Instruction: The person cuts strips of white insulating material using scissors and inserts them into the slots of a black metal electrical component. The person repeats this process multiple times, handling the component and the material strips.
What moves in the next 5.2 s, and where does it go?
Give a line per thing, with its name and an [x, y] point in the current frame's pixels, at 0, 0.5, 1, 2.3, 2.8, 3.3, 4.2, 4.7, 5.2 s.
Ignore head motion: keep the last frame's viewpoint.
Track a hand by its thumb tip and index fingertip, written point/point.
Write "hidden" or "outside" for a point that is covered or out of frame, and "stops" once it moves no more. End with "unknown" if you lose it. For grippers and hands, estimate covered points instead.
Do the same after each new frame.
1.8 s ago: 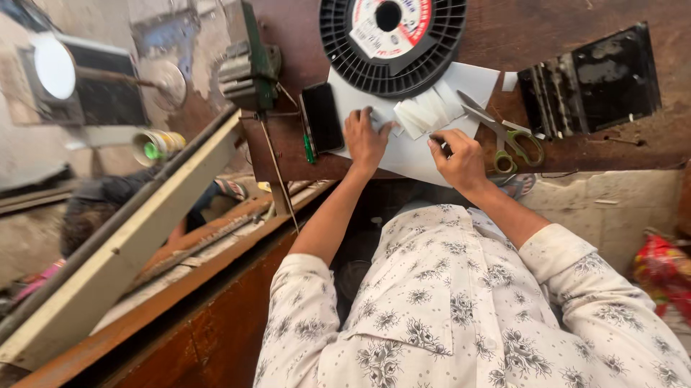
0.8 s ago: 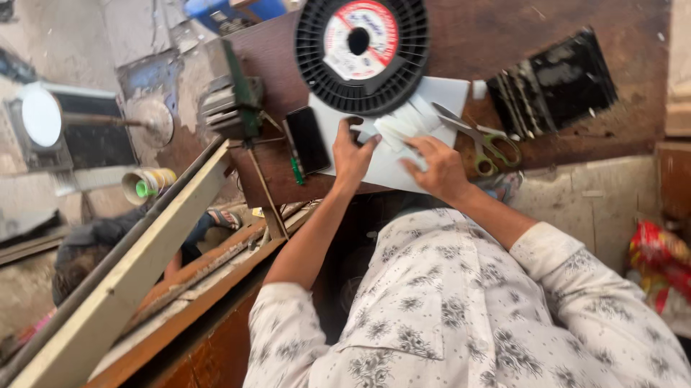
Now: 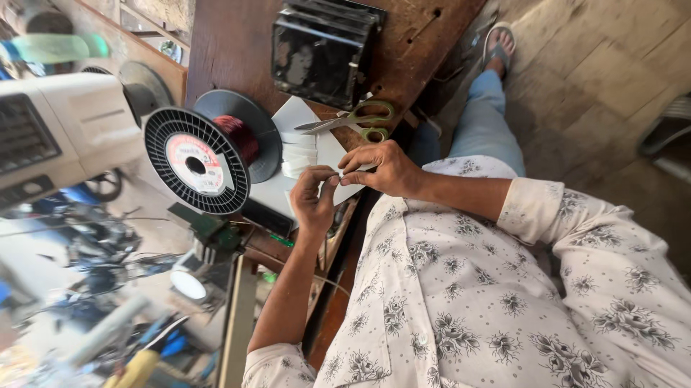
black finned motor stator housing: [324, 52] [324, 52] [334, 50] [320, 55] [324, 55] [319, 60] [342, 66] [335, 79] [335, 79]
white insulation strip: [339, 175] [361, 89] [350, 86] [366, 72] hidden hidden hidden hidden hidden
white insulation strip: hidden hidden hidden hidden hidden hidden hidden [314, 152] [330, 174]
small flat dark metal tool: hidden hidden hidden [373, 75] [369, 79] [362, 80] [331, 124] [318, 143] [338, 187]
left hand: [337, 178]/[333, 178] [265, 95]/[248, 77] [281, 71]/[285, 62] [263, 89]/[271, 90] [274, 60]/[284, 62] [275, 64]/[284, 69] [291, 59]/[296, 70] [317, 222]/[315, 216] [334, 170]/[341, 162]
right hand: [345, 185]/[345, 175] [364, 95]/[371, 93] [356, 89]/[363, 91] [380, 96]/[383, 86] [371, 91]/[374, 81] [366, 86]/[367, 81] [349, 161]/[354, 158] [320, 151]/[322, 145] [335, 195]/[321, 185]

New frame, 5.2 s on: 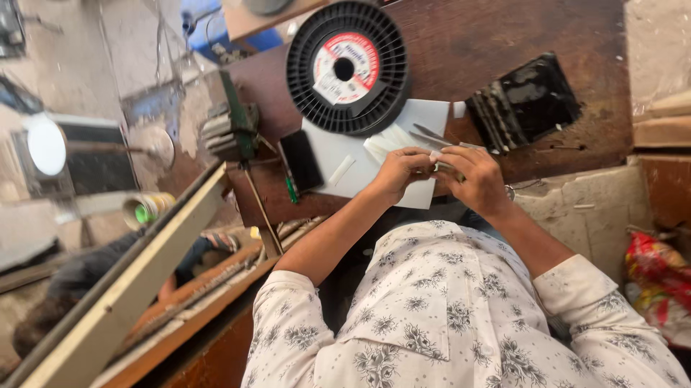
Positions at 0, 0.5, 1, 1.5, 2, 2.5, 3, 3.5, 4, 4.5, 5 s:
black finned motor stator housing: [524, 105] [524, 105] [535, 83] [519, 82] [519, 86] [516, 86] [515, 88] [547, 108] [566, 128] [565, 126] [559, 133]
white insulation strip: [435, 157] [477, 160] [552, 133] [537, 105] hidden hidden hidden hidden hidden hidden hidden
small flat dark metal tool: [449, 170] [500, 173] [561, 150] [546, 128] [532, 107] [532, 105] [534, 114] hidden hidden hidden hidden
left hand: [431, 158]/[434, 159] [471, 166]/[475, 156] [517, 125]/[526, 48] [507, 102]/[503, 44] [508, 103]/[501, 52] [508, 99]/[499, 47] [504, 103]/[499, 43] [554, 156]/[528, 90] [521, 99]/[529, 92] [530, 95]/[529, 95] [539, 98]/[538, 94]
right hand: [436, 175]/[439, 157] [482, 170]/[485, 164] [554, 136]/[560, 136] [545, 115]/[541, 112] [531, 103]/[540, 110] [535, 116]/[539, 116] [529, 116]/[534, 116] [563, 128]/[558, 111] [595, 147]/[581, 135] [575, 138]/[568, 131] [570, 155]/[567, 151]

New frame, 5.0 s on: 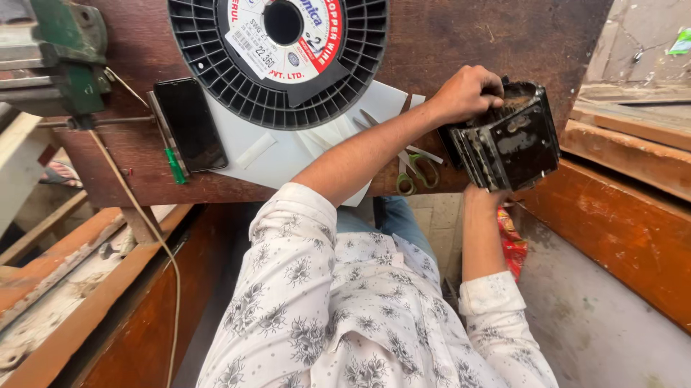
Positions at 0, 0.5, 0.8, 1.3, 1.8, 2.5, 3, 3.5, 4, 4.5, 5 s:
black finned motor stator housing: [503, 137] [474, 125] [456, 111] [479, 128] [479, 128] [479, 128] [479, 128] [479, 128] [478, 135] [475, 125] [475, 126]
white insulation strip: hidden hidden hidden hidden [318, 151] [407, 193] [441, 205] [446, 205] [494, 165] [492, 155] hidden
small flat dark metal tool: hidden hidden hidden [358, 177] [385, 190] [427, 211] [446, 216] [464, 221] [470, 201] [477, 181] [483, 162]
left hand: [501, 103]/[501, 98] [453, 88]/[462, 75] [422, 63]/[424, 67] [293, 175]/[288, 164] [277, 205]/[274, 196] [394, 193]/[402, 185] [438, 207]/[449, 205] [434, 203]/[438, 202] [469, 178]/[490, 111] [461, 161]/[471, 87] [461, 161]/[469, 87]
right hand: [503, 157]/[501, 151] [500, 138]/[500, 132] [494, 138]/[498, 131] [349, 177]/[353, 169] [316, 156]/[324, 148] [411, 208]/[416, 197] [442, 211]/[435, 203] [455, 217]/[452, 210] [493, 170]/[494, 168] [492, 166]/[490, 163] [484, 157]/[488, 159]

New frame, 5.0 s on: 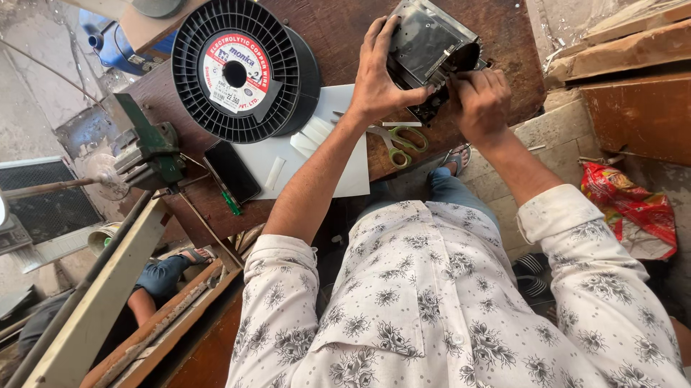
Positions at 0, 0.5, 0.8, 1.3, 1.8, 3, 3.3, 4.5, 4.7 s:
black finned motor stator housing: [432, 54] [432, 53] [430, 54] [435, 53] [437, 65] [507, 77] [507, 84] [451, 45] [451, 45]
left hand: [425, 90]/[393, 16] [425, 89]/[391, 18] [423, 90]/[388, 19] [425, 89]/[394, 16] [444, 101]/[400, 34] [480, 62]/[479, 61] [488, 64]/[482, 58] [323, 150]/[321, 141] [331, 137]/[334, 132]
right hand: [449, 77]/[455, 78] [456, 90]/[455, 85] [459, 92]/[458, 87] [459, 87]/[458, 81] [459, 82]/[465, 72] [536, 93]/[528, 90] [507, 106]/[503, 106] [344, 140]/[342, 136] [338, 159]/[335, 135]

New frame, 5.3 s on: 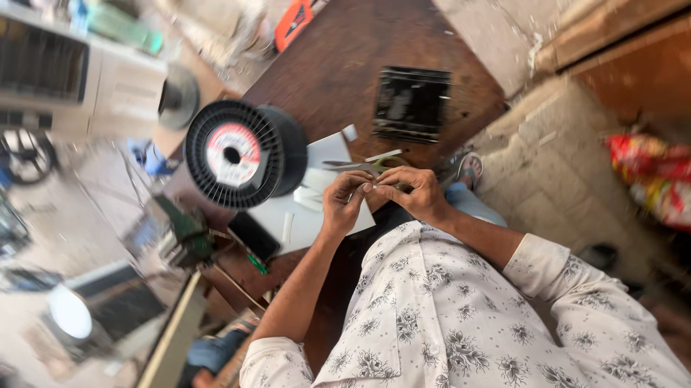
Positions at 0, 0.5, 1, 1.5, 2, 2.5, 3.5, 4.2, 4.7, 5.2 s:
black finned motor stator housing: [411, 105] [411, 105] [411, 105] [411, 105] [411, 105] [401, 90] [381, 105] [386, 100] [399, 54] [405, 87]
white insulation strip: [374, 183] [401, 182] [414, 137] [401, 144] [406, 140] [410, 127] hidden hidden hidden hidden
small flat dark metal tool: [397, 186] hidden hidden hidden [417, 148] [423, 133] [405, 133] hidden hidden hidden
left hand: [371, 186]/[370, 185] [396, 187]/[398, 180] [347, 140]/[326, 124] [347, 136]/[328, 123] [340, 128]/[327, 120] [343, 124]/[344, 121] [338, 123]/[339, 127] [339, 122]/[344, 127] [343, 103]/[353, 102] [342, 83]/[367, 87]
right hand: [381, 192]/[380, 183] [409, 186]/[406, 184] [414, 145]/[421, 140] [401, 144]/[408, 146] [410, 149]/[410, 143] [417, 140]/[420, 133] [402, 138]/[401, 133] [410, 103]/[396, 127] [394, 106]/[404, 92] [417, 128]/[424, 94]

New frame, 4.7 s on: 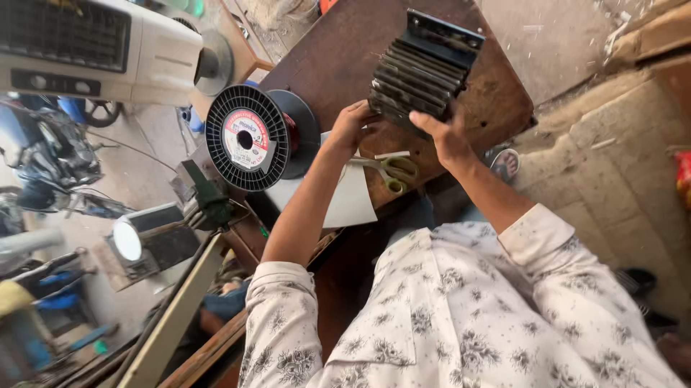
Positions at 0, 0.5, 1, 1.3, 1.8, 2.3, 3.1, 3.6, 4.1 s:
black finned motor stator housing: [423, 73] [428, 105] [435, 96] [427, 107] [429, 131] stops
white insulation strip: hidden hidden hidden hidden hidden hidden [343, 213] [329, 233] [405, 204]
small flat dark metal tool: hidden hidden hidden hidden hidden hidden [370, 231] [335, 237] [429, 210]
left hand: [375, 113]/[385, 110] [375, 92]/[401, 95] [390, 91]/[411, 90] [391, 96]/[414, 95] [357, 192]/[350, 186] [345, 214]/[340, 201] [348, 220]/[337, 213] [334, 234]/[333, 223] [398, 212]/[399, 207]
right hand: [420, 121]/[433, 104] [444, 142]/[454, 106] [466, 103]/[472, 97] [465, 111]/[463, 104] [513, 154]/[517, 145] [439, 198]/[440, 189] [361, 235]/[360, 229] [329, 247]/[324, 234] [411, 214]/[412, 207]

